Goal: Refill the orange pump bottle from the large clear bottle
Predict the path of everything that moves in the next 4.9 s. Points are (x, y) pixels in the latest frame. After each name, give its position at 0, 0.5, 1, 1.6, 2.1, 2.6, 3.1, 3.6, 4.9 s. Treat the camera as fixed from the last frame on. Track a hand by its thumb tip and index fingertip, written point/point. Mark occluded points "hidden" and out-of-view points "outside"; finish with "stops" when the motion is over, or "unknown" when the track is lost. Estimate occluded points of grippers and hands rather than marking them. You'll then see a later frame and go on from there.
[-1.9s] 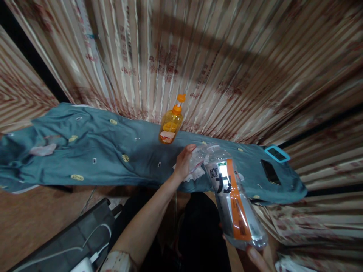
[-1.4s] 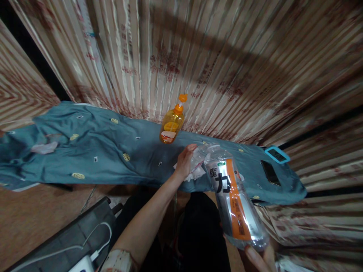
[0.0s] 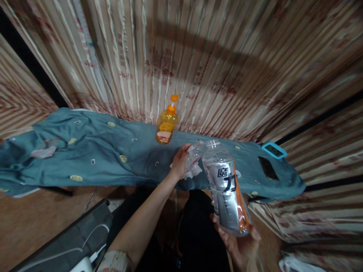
large clear bottle with silver and orange label: (225, 191) (212, 190) (173, 176) (154, 151) (157, 144) (158, 147) stops
small clear bottle with pink label: (193, 156) (185, 165) (190, 157) stops
black bottle cap: hidden (232, 176) (232, 176) (232, 176) (232, 176) (232, 176) (232, 176) (229, 176) (198, 142)
left hand: (188, 151)/(191, 147) (177, 151)/(183, 148) (179, 176)/(169, 163) (167, 156)/(149, 141) (167, 153)/(146, 134) (166, 161)/(141, 140) (176, 182)/(172, 162) (194, 171)/(186, 150) (191, 170)/(190, 158)
right hand: (250, 225)/(229, 201) (238, 223)/(217, 200) (196, 200)/(181, 192) (178, 183)/(167, 180) (195, 194)/(187, 190) (209, 199)/(203, 194) (231, 178)/(240, 176) (224, 174)/(227, 174) (201, 149)/(195, 146)

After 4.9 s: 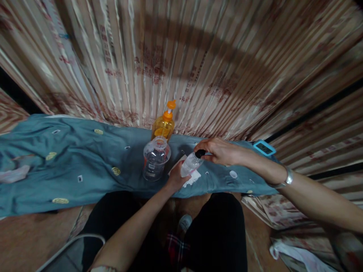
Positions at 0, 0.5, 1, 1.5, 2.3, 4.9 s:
right hand: (202, 157)/(194, 154) (196, 157)/(195, 153) (194, 158)/(196, 149) (197, 158)/(196, 151) (195, 159)/(191, 150) (206, 171)/(204, 173)

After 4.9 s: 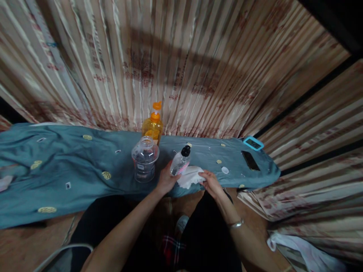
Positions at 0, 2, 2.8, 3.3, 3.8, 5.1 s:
small clear bottle with pink label: (179, 164) (184, 167) (181, 168) (180, 168) (184, 166) (183, 172)
black bottle cap: (185, 151) (193, 158) stops
white tissue: (191, 178) (191, 150) (183, 159) (186, 159) (187, 173) (189, 164)
left hand: (180, 174)/(177, 162) (182, 179)/(181, 164) (183, 179)/(181, 165) (183, 177)/(180, 160) (182, 180)/(177, 159) (177, 163)/(177, 163)
right hand: (197, 169)/(196, 171) (194, 132)/(181, 141) (179, 150)/(183, 154) (180, 155)/(187, 152) (178, 168)/(184, 161) (183, 167)/(180, 167)

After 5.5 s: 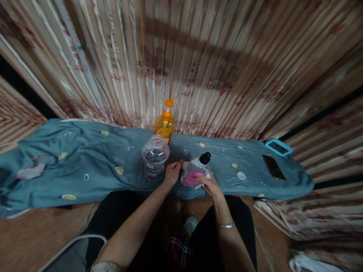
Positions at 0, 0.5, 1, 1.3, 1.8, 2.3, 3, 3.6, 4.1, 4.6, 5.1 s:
small clear bottle with pink label: (194, 174) (196, 172) (195, 167) (197, 169) (195, 163) (198, 171) (199, 176) (187, 166) (194, 161) (211, 168) (217, 151)
black bottle cap: (205, 158) (206, 157) (203, 153) (206, 155) (197, 145) (204, 155) (204, 155) (193, 147) (198, 143) (226, 148) (229, 134)
white tissue: (201, 166) (208, 163) (203, 171) (201, 176) (198, 168) (200, 178) (195, 201) (190, 176) (195, 181) (201, 186) (195, 176)
left hand: (184, 160)/(186, 164) (199, 181)/(192, 164) (192, 181)/(189, 165) (192, 183)/(190, 167) (195, 176)/(191, 164) (200, 176)/(195, 166) (202, 178)/(197, 166) (192, 167)/(186, 158) (196, 166)/(189, 154) (203, 182)/(201, 166) (202, 191)/(203, 175)
right hand: (196, 169)/(192, 169) (200, 162)/(205, 154) (197, 169)/(205, 159) (208, 173)/(205, 161) (199, 170)/(203, 160) (203, 169)/(197, 166) (200, 180)/(192, 181) (189, 173)/(193, 167) (184, 169)/(192, 158) unknown

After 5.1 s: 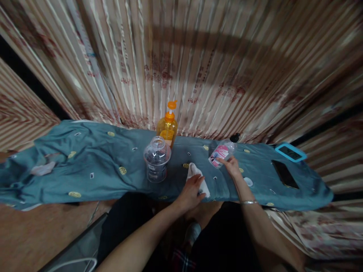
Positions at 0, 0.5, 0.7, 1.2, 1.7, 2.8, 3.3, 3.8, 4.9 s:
small clear bottle with pink label: (221, 154) (217, 145) (218, 143) (218, 142) (215, 144) stops
black bottle cap: (235, 138) (228, 131) stops
white tissue: (198, 179) (197, 180) (198, 180) (198, 180) (193, 177) (185, 188) (201, 194) stops
orange pump bottle: (167, 129) (167, 129) (167, 129) (167, 129) (167, 129) (167, 129) (166, 129) (194, 143) (199, 172)
orange pump head with tube: (171, 110) (171, 110) (171, 110) (171, 110) (171, 110) (171, 110) (171, 112) (216, 116) (222, 148)
left hand: (204, 196)/(206, 178) (203, 198)/(205, 180) (202, 198)/(204, 180) (199, 195)/(201, 179) (185, 185)/(186, 168) (189, 188)/(189, 170) (188, 180)/(182, 162) (197, 180)/(178, 156) (199, 192)/(189, 163)
right hand: (220, 152)/(219, 153) (215, 146)/(214, 147) (215, 145)/(214, 146) (216, 147)/(216, 146) (188, 185)/(193, 174) (183, 169)/(183, 165) (167, 116)/(169, 113) (205, 122)/(207, 122) (211, 157)/(212, 151)

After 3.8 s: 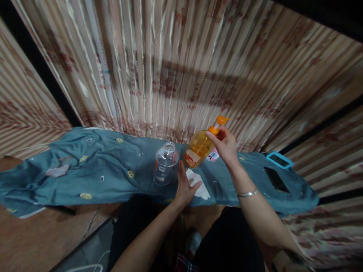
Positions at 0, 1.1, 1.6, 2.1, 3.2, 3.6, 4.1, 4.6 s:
orange pump bottle: (200, 147) (203, 172) stops
orange pump head with tube: (218, 125) (222, 150) (222, 151) (221, 151) (222, 150) (223, 151) (250, 140) (308, 122)
left hand: (200, 182)/(182, 161) (203, 192)/(193, 166) (202, 192)/(190, 165) stops
right hand: (208, 130)/(209, 131) (214, 158)/(214, 155) (213, 157)/(212, 153) (214, 157)/(212, 153) (214, 159)/(213, 152) (216, 158)/(212, 151) (234, 147)/(232, 141) (281, 130)/(280, 124)

